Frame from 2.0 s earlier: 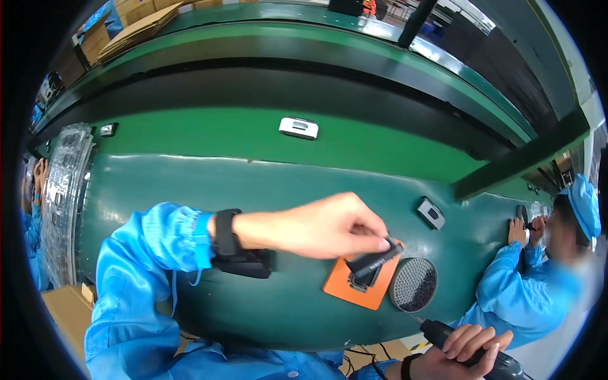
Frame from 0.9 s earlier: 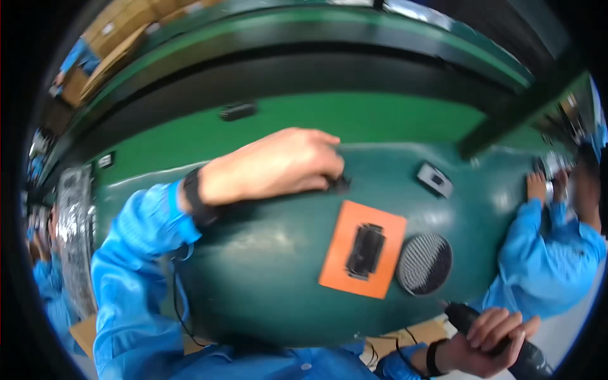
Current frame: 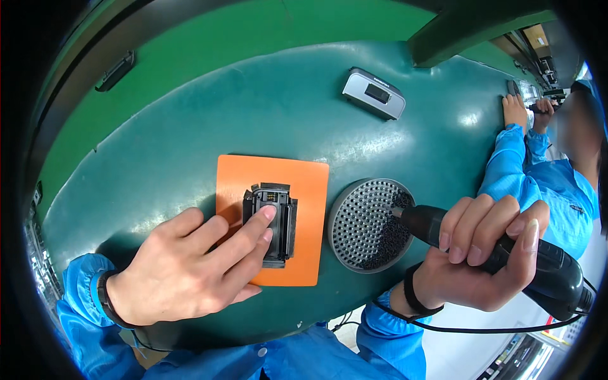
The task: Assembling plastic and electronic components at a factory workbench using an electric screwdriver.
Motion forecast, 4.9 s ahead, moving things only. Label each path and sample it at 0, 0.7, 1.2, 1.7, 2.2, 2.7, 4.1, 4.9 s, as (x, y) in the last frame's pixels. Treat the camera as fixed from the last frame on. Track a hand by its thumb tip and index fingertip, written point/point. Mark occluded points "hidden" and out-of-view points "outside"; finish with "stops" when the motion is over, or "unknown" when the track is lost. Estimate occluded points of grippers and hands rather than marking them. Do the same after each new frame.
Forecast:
black electric screwdriver: (494, 252) (478, 244) (502, 265) (327, 244) (312, 239) (306, 246) (499, 257) (295, 245)
black and silver plastic housing: (271, 224) (273, 227) (257, 224) (234, 220) (229, 220) (242, 218) (247, 223) (236, 221)
left hand: (249, 286)/(250, 239) (243, 292)/(247, 248) (237, 272)/(243, 249) (242, 267)/(244, 251) (240, 262)/(242, 251) (243, 269)/(254, 251) (236, 265)/(245, 252) (241, 271)/(249, 248)
right hand: (540, 229)/(517, 233) (534, 220)/(511, 230) (586, 260)/(570, 252) (461, 224)/(372, 166) (421, 180)/(337, 156) (390, 153)/(315, 181) (585, 239)/(556, 232) (392, 253)/(301, 199)

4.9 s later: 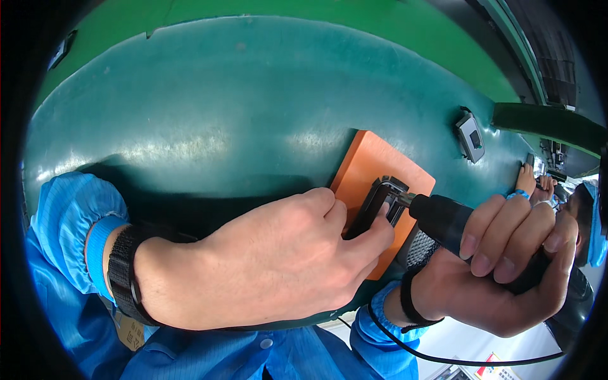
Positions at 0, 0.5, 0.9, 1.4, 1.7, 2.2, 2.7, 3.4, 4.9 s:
black electric screwdriver: (499, 249) (495, 247) (494, 247) (497, 246) (497, 248) (493, 255) (521, 280) (517, 261) (468, 309)
left hand: (319, 252)/(333, 229) (317, 251)/(336, 228) (319, 252)/(336, 230) (323, 250)/(344, 225) (329, 248)/(348, 225) (324, 247)/(345, 222) (326, 247)/(347, 231) (307, 255)/(356, 223) (334, 251)/(347, 232)
right hand: (569, 253)/(553, 236) (567, 255)/(552, 242) (565, 256)/(550, 244) (564, 257)/(543, 252) (565, 256)/(543, 255) (556, 256)/(530, 253) (564, 296)/(554, 290) (547, 252)/(535, 249) (523, 310)/(502, 313)

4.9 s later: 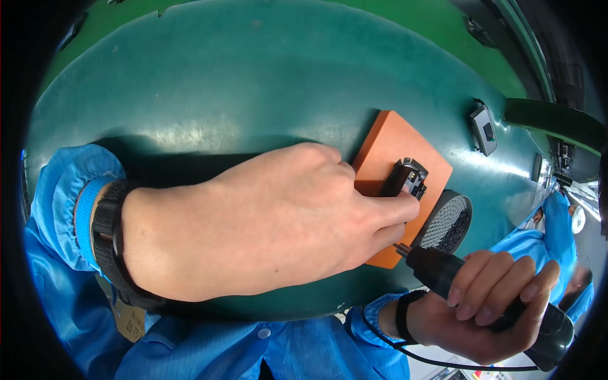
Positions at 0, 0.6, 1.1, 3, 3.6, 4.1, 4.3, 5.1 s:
black electric screwdriver: (489, 296) (479, 302) (512, 300) (470, 298) (461, 294) (507, 348) (505, 367) (500, 374)
black and silver plastic housing: (405, 186) (408, 183) (406, 196) (396, 185) (373, 241) (414, 246) (477, 252) (491, 17)
left hand: (346, 234)/(359, 215) (352, 230)/(374, 205) (303, 234)/(363, 209) (356, 245)/(368, 228) (366, 252)/(388, 218) (389, 238)/(392, 213) (468, 245)/(461, 219) outside
right hand: (547, 295)/(525, 299) (529, 314)/(511, 314) (549, 305)/(538, 299) (538, 327)/(518, 326) (533, 318)/(504, 314) (538, 339)/(525, 334) (526, 367)/(519, 365) (521, 373)/(507, 375)

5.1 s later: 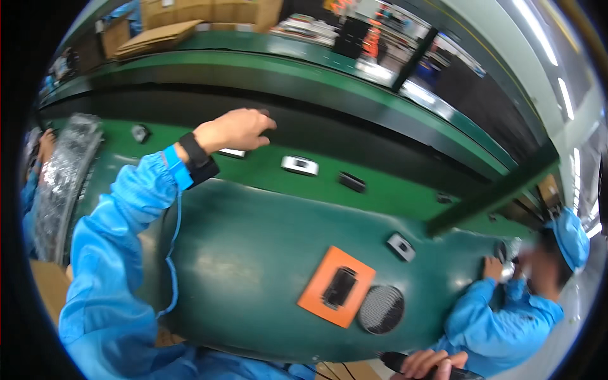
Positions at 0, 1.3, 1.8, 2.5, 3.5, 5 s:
black electric screwdriver: (432, 368) (431, 333) (412, 309) (405, 307) (378, 274) (441, 315)
black and silver plastic housing: (232, 152) (323, 285) (322, 286) (324, 288) (325, 280) (319, 290)
left hand: (263, 143)/(270, 127) (287, 310)/(309, 290) (283, 314)/(307, 290) (282, 309)/(303, 296) (291, 300)/(304, 294) (278, 318)/(306, 296)
right hand: (456, 360)/(446, 370) (460, 319)/(447, 321) (440, 294)/(428, 298) (430, 293)/(421, 299) (409, 252)/(396, 262) (472, 305)/(457, 304)

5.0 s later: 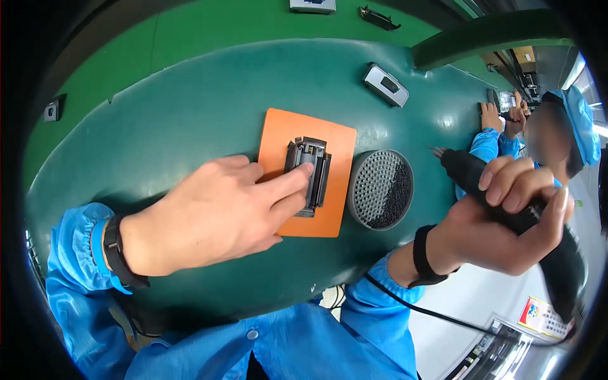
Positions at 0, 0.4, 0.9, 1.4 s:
black electric screwdriver: (518, 211) (481, 209) (461, 202) (466, 207)
right hand: (564, 207)/(540, 197) (523, 188)/(505, 190) (500, 185)/(485, 187) (499, 189)/(482, 195)

